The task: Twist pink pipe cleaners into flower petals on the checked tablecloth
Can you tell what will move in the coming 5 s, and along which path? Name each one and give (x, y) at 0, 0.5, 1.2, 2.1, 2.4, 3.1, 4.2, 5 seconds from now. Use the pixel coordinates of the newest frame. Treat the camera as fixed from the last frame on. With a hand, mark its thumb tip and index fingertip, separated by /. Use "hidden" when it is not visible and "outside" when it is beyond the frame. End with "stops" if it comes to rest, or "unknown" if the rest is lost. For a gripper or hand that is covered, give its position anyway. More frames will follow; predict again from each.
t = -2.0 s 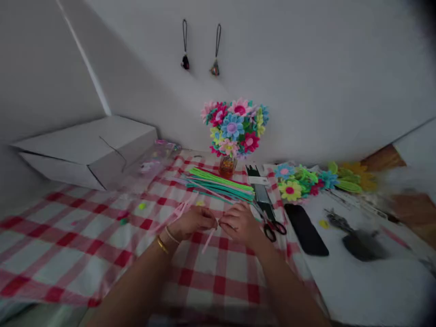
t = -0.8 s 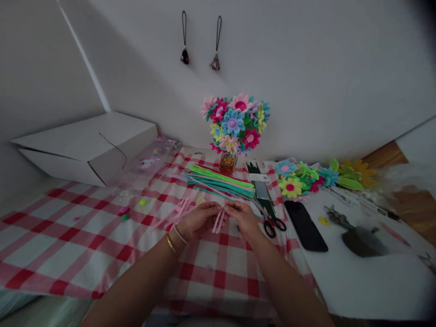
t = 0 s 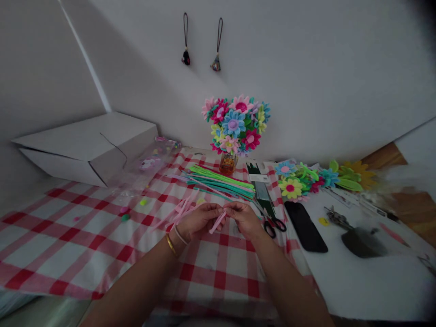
pink pipe cleaner petal: (219, 220) (218, 219) (225, 210) (226, 206) (225, 207) (222, 208) (214, 222) (222, 211)
left hand: (224, 210)/(225, 215) (223, 209)/(224, 215) (225, 212)/(227, 215) (225, 214)/(222, 217) (225, 218)/(220, 216) (221, 209)/(219, 213) (219, 218)/(221, 223) (223, 209)/(223, 215)
right hand: (226, 210)/(225, 207) (226, 208)/(225, 208) (231, 205)/(229, 205) (238, 199)/(237, 199) (237, 199)/(237, 200) (233, 203)/(230, 198) (224, 216)/(221, 217) (226, 209)/(224, 210)

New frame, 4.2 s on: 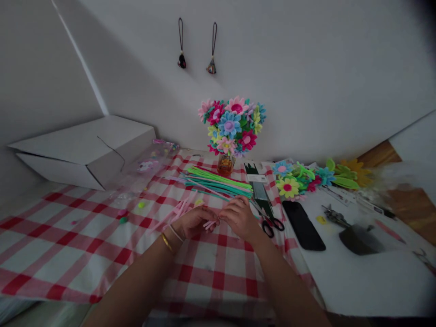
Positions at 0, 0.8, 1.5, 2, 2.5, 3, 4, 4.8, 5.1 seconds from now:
pink pipe cleaner petal: (212, 223) (220, 211) (220, 203) (218, 204) (219, 206) (221, 208) (219, 208) (217, 214) (218, 217)
left hand: (217, 218)/(219, 223) (221, 209)/(221, 216) (217, 204)/(220, 203) (220, 209)/(222, 213) (221, 209)/(220, 218) (222, 211)/(220, 220) (221, 208)/(219, 209) (220, 213)/(218, 217) (220, 214)/(217, 219)
right hand: (222, 216)/(219, 217) (224, 210)/(222, 211) (223, 210)/(221, 210) (223, 212)/(223, 213) (227, 206)/(224, 207) (229, 209)/(227, 209) (222, 211)/(222, 213) (220, 217)/(214, 212) (220, 219)/(216, 217)

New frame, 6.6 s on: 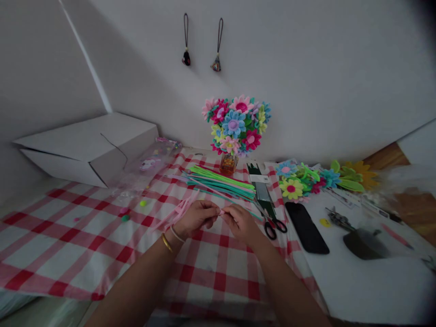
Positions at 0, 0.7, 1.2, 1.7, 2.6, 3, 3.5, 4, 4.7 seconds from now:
left hand: (220, 210)/(219, 214) (222, 211)/(222, 216) (223, 212)/(223, 216) (222, 209)/(221, 214) (218, 204)/(218, 213) (216, 200)/(214, 211) (221, 207)/(220, 208) (224, 215)/(225, 214) (227, 218)/(224, 218)
right hand: (223, 217)/(220, 215) (226, 210)/(227, 219) (226, 212)/(226, 220) (227, 208)/(227, 212) (228, 212)/(225, 213) (222, 213)/(220, 214) (225, 209)/(225, 209) (230, 206)/(228, 208) (227, 210)/(228, 215)

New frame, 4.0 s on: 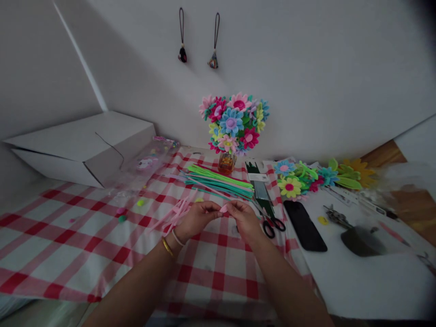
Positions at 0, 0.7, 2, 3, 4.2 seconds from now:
right hand: (228, 205)/(226, 208) (225, 210)/(226, 214) (222, 221)/(220, 223) (225, 214)/(220, 212) (219, 216)/(217, 217)

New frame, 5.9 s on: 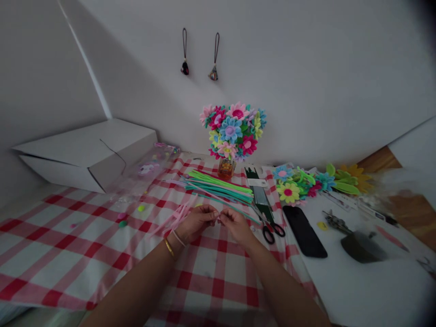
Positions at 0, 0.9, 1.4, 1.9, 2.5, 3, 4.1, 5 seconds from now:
pink pipe cleaner petal: hidden hidden hidden hidden (191, 215) (210, 217) (218, 230) (216, 230)
left hand: (220, 214)/(218, 215) (216, 208)/(215, 211) (219, 213)/(218, 215) (207, 200)/(207, 204) (182, 218)/(183, 217) (208, 216)/(207, 219) (221, 220)/(223, 223) (221, 216)/(221, 221)

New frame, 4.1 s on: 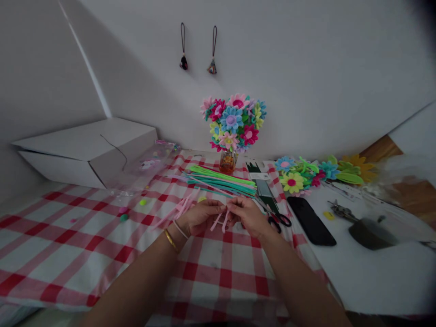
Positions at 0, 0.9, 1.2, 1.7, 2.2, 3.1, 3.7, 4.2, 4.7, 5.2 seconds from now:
pink pipe cleaner petal: (223, 218) (220, 218) (220, 217) (218, 216) (218, 212) (226, 206) (226, 206) (223, 209) (222, 210) (226, 202)
right hand: (228, 205)/(227, 208) (227, 207)/(225, 206) (226, 206)/(225, 205) (226, 208)/(227, 206) (228, 204)/(230, 205) (230, 204)/(228, 196) (229, 205)/(228, 198) (227, 207)/(224, 208) (227, 207)/(224, 209) (229, 204)/(228, 205)

